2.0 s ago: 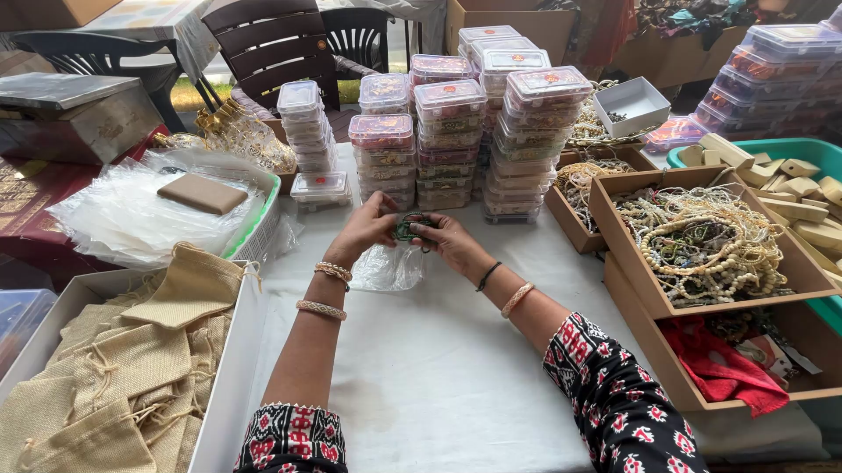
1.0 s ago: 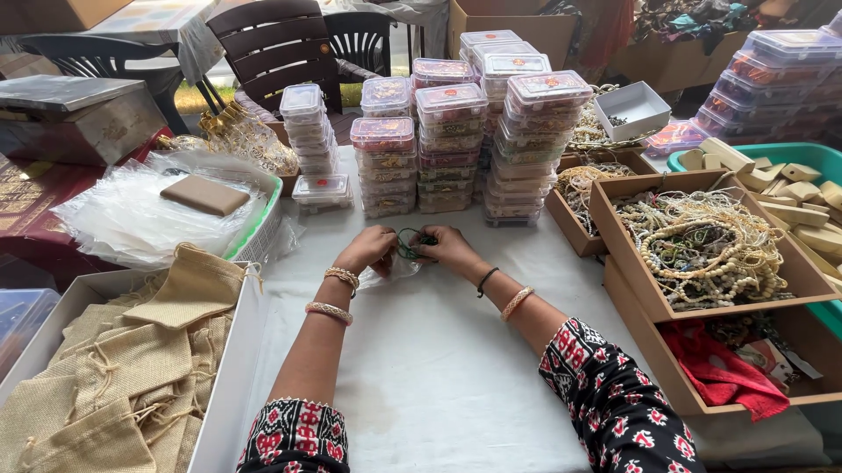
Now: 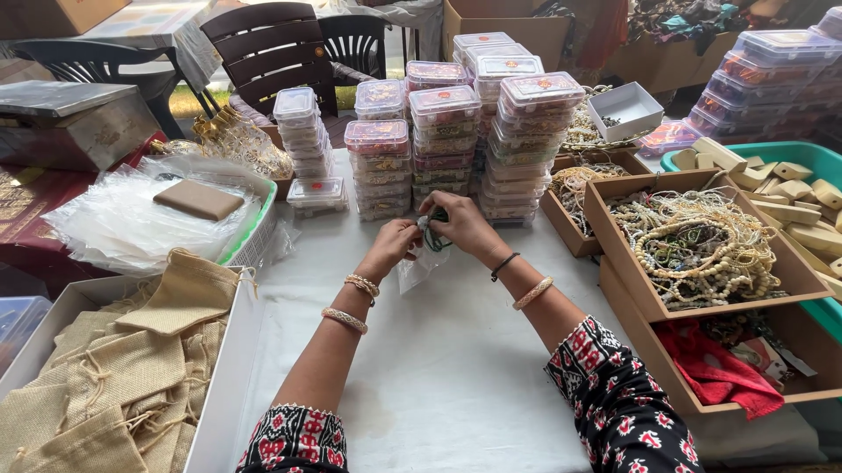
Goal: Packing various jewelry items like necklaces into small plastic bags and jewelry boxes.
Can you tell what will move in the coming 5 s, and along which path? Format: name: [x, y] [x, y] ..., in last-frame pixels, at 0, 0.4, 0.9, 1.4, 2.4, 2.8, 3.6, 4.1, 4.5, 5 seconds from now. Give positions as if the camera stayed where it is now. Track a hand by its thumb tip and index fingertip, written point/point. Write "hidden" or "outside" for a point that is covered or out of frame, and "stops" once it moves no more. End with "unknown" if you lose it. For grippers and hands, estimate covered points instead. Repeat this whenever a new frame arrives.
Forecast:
green bead necklace: [435, 231] [428, 236] [434, 231] [430, 240] [439, 250] [433, 251] [426, 244] [425, 258] [430, 262] [433, 260]
left hand: [417, 227]/[422, 239] [410, 218]/[416, 228] [419, 223]/[414, 231] [419, 236]/[416, 220] [394, 248]/[398, 244] [395, 244]/[399, 237] [414, 244]/[411, 238] stops
right hand: [430, 223]/[425, 208] [425, 225]/[425, 215] [425, 223]/[425, 201] [420, 227]/[421, 207] [453, 260]/[435, 239] [449, 245]/[446, 239] [430, 230]/[424, 224] [421, 242]/[421, 247] stops

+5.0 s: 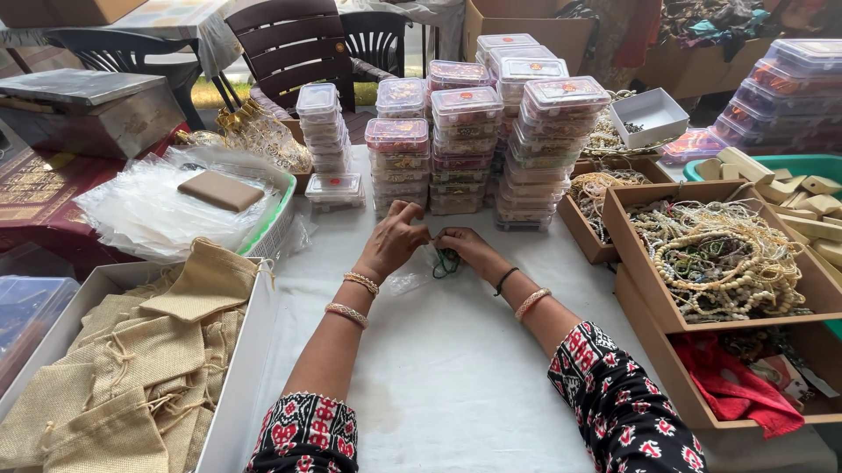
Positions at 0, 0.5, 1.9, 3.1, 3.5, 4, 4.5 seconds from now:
green bead necklace: [445, 260] [458, 260] [444, 249] [444, 239] [445, 244] [438, 254] [434, 250]
small clear zip bag: [410, 277] [421, 273] [422, 261] [432, 256] [438, 250] [435, 250] [434, 239]
left hand: [426, 240]/[426, 236] [433, 249]/[432, 246] [423, 236]/[422, 228] [431, 236]/[431, 230] [436, 236]/[435, 230] [439, 231]/[438, 222] [429, 221]/[426, 214]
right hand: [436, 240]/[434, 246] [449, 244]/[451, 241] [461, 222]/[455, 211] [461, 205]/[449, 209] [457, 203]/[457, 200] [440, 208]/[440, 204] [453, 229]/[455, 216]

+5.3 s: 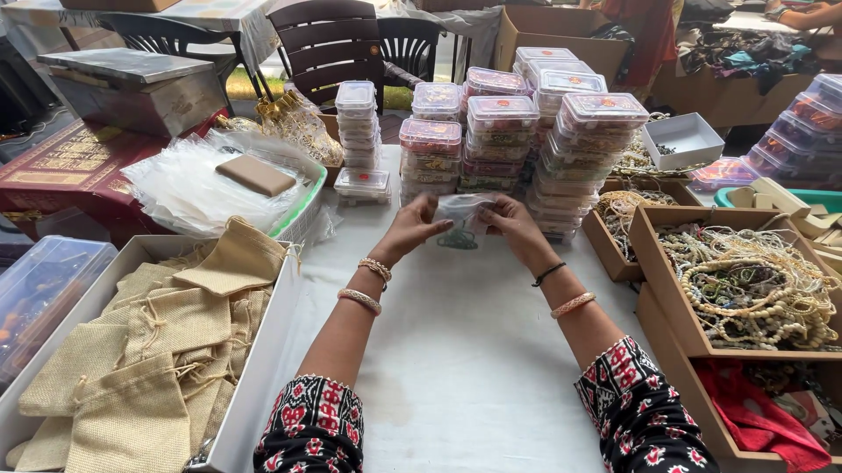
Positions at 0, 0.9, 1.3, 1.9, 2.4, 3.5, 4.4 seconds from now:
small clear zip bag: [459, 223] [457, 226] [454, 228] [454, 235] [453, 235] [452, 244] [448, 244]
burlap drawstring pouch: [130, 417] [130, 417] [130, 417] [130, 417] [130, 417] hidden [255, 282]
left hand: [453, 223]/[440, 212] [440, 210]/[434, 211] [430, 218]/[436, 211] [439, 226]/[436, 222] [438, 216]/[432, 213] [400, 208]/[390, 197] [205, 252]/[232, 229]
right hand: [482, 208]/[476, 203] [475, 214]/[467, 217] [476, 223]/[473, 219] [468, 226]/[466, 224] [460, 237]/[465, 213] [465, 233]/[458, 230] [459, 242]/[454, 229]

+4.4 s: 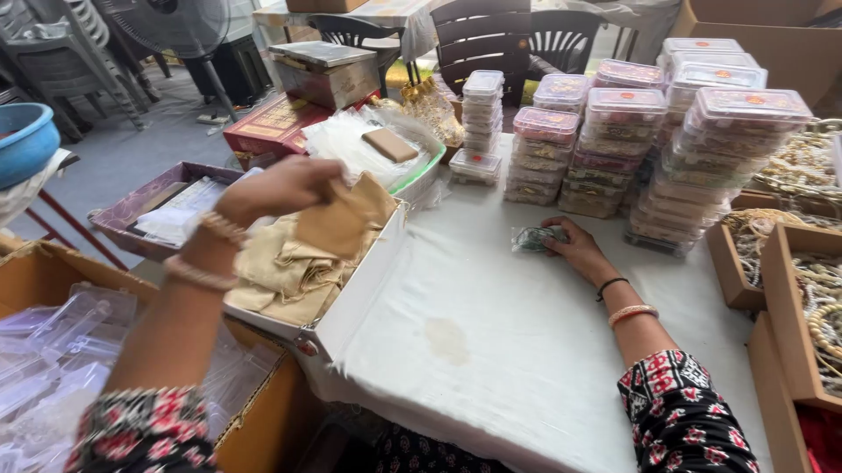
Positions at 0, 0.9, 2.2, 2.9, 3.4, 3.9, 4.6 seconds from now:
green bead necklace: [534, 239] hidden hidden [555, 232] [550, 217] hidden hidden
small clear zip bag: [531, 239] [546, 237] [552, 239] [557, 228] [551, 216] [546, 216] hidden
burlap drawstring pouch: [337, 219] [504, 248] [506, 230] [506, 231] [505, 231] [502, 251] [513, 238]
left hand: [319, 199]/[340, 186] [540, 231]/[524, 231] [536, 256]/[537, 194] [537, 262]/[537, 190] [538, 261]/[541, 202] [535, 226]/[531, 215] [538, 199]/[532, 180]
right hand: [542, 239]/[541, 226] [532, 245]/[532, 240] [551, 225]/[550, 223] [563, 224]/[557, 218] [545, 215]/[552, 200] [543, 214]/[538, 204] [536, 209]/[536, 202]

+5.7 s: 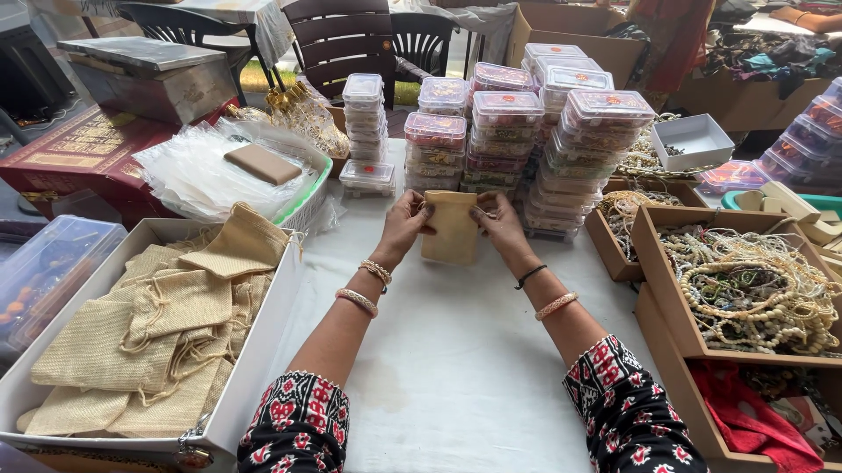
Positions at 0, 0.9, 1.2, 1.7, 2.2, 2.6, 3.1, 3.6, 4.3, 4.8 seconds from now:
burlap drawstring pouch: [450, 227] [454, 246] [455, 237] [452, 240] [442, 234] [448, 235] [453, 235] [448, 236] [452, 244] [456, 240]
clear hinged plastic box with red sticker: hidden hidden hidden outside outside outside outside outside outside [394, 302]
clear hinged plastic box: hidden hidden hidden [33, 466] [33, 466] [33, 466] outside outside hidden hidden
left hand: [433, 204]/[428, 207] [439, 223]/[433, 223] [435, 209]/[428, 200] [450, 214]/[439, 191] unknown
right hand: [470, 208]/[473, 205] [473, 231]/[474, 229] [459, 231]/[457, 223] [453, 229]/[449, 219] [450, 228]/[448, 220] [454, 231]/[449, 221] [460, 232]/[457, 220] [455, 233]/[450, 221] [460, 242]/[456, 228] [461, 236]/[461, 216]

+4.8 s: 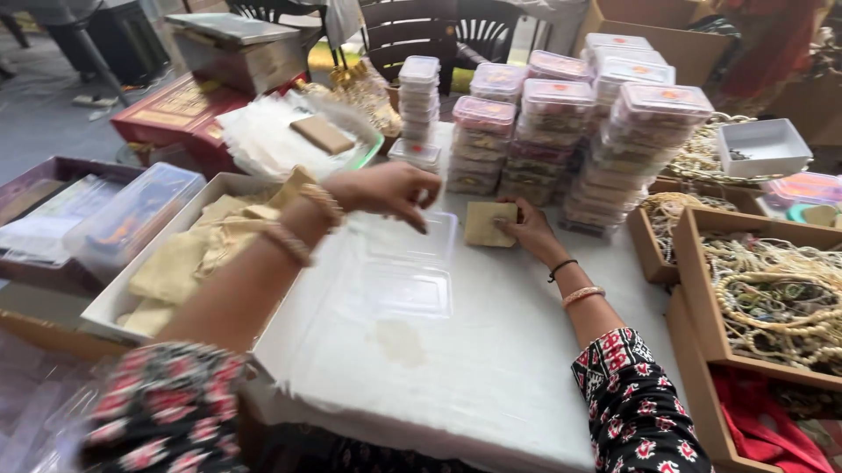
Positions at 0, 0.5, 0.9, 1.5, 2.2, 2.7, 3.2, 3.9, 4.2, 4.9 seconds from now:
burlap drawstring pouch: [489, 223] [524, 175] [483, 199] [477, 210] [485, 224] [483, 228] [482, 228] [490, 232] [489, 231] [483, 228]
clear hinged plastic box with red sticker: [412, 263] [465, 234] [473, 222] [474, 221] [478, 232] [476, 235] [475, 236] [478, 237] [477, 236] [481, 224]
left hand: [426, 233]/[419, 208] [469, 203]/[468, 197] [462, 204]/[460, 185] [467, 202]/[467, 203] [471, 213]/[467, 213] [470, 215]/[466, 215] [473, 216]/[471, 205] [481, 226]/[477, 220] [482, 230]/[478, 225] [473, 201]/[473, 195]
right hand: [494, 220]/[498, 201] [535, 175]/[544, 156] [490, 200]/[500, 181] [486, 209]/[492, 203] [498, 211]/[497, 211] [493, 216]/[492, 214] [495, 223]/[491, 218] [496, 225]/[492, 221] [499, 216]/[497, 206] [501, 209]/[501, 209]

